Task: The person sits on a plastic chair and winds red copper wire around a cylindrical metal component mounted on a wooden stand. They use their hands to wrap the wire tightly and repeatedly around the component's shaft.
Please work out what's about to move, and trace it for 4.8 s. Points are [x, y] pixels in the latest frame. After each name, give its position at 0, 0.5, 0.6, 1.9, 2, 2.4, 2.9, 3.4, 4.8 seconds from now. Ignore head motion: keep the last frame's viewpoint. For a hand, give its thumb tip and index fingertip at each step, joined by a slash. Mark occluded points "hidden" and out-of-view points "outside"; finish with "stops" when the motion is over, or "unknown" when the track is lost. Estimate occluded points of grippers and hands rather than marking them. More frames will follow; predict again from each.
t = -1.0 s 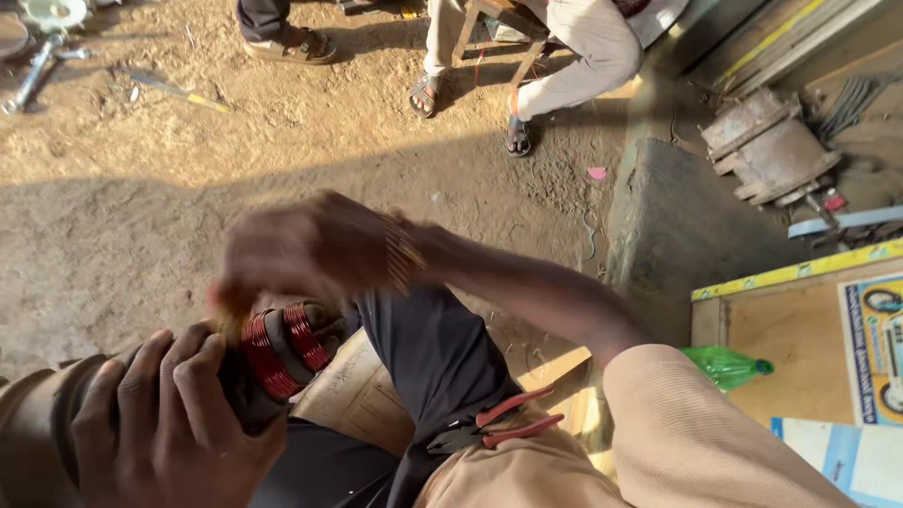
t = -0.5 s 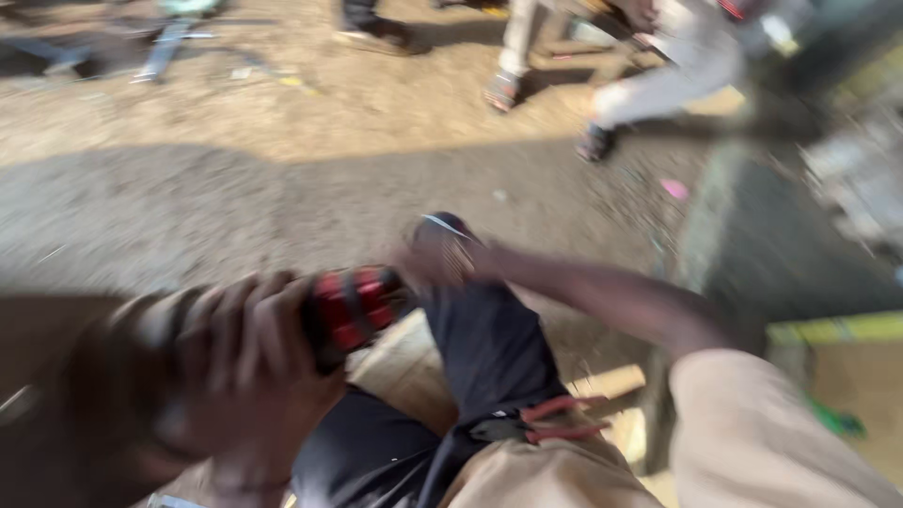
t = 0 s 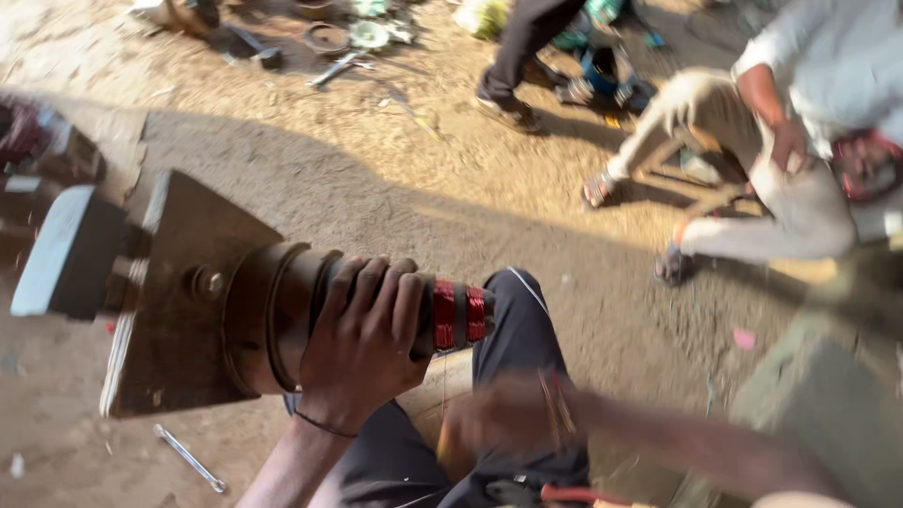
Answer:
small yellow and red cloth: [451, 454] [461, 402] [462, 242] [460, 271] [458, 403] [458, 394] [457, 435] [479, 332] hidden
left hand: [419, 315]/[412, 273] [421, 328]/[419, 286] [431, 329]/[429, 285] [429, 326]/[429, 285] [427, 321]/[424, 282] [424, 324]/[421, 285] stops
right hand: [474, 430]/[466, 426] [495, 382]/[487, 377] [479, 285]/[473, 279] [468, 294]/[464, 286] [472, 393]/[465, 384] [471, 392]/[467, 378] [469, 416]/[474, 405] [491, 338]/[492, 331] [458, 319]/[457, 308]

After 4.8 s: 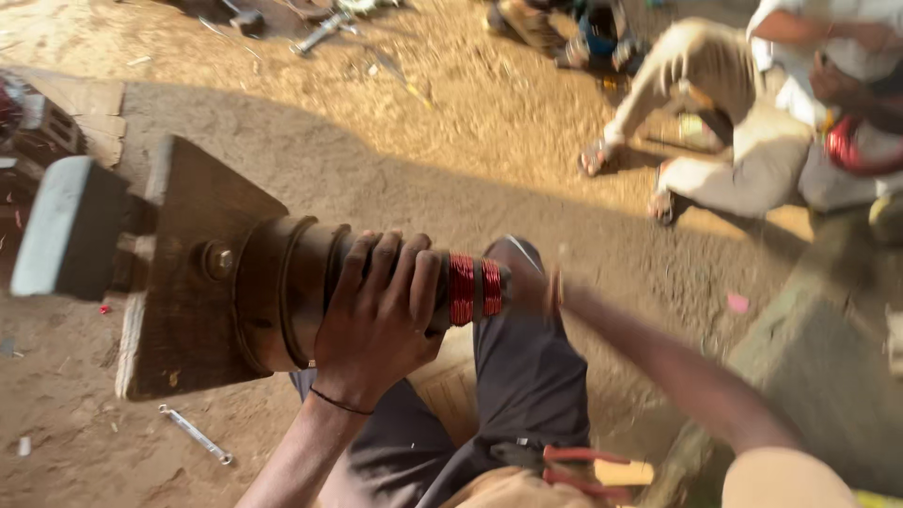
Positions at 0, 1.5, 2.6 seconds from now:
small yellow and red cloth: hidden [441, 316] [502, 153]
left hand: [430, 294]/[427, 252] [439, 291]/[424, 256] [429, 312]/[452, 255]
right hand: [460, 285]/[459, 274] [456, 304]/[457, 290] [501, 161]/[482, 134]

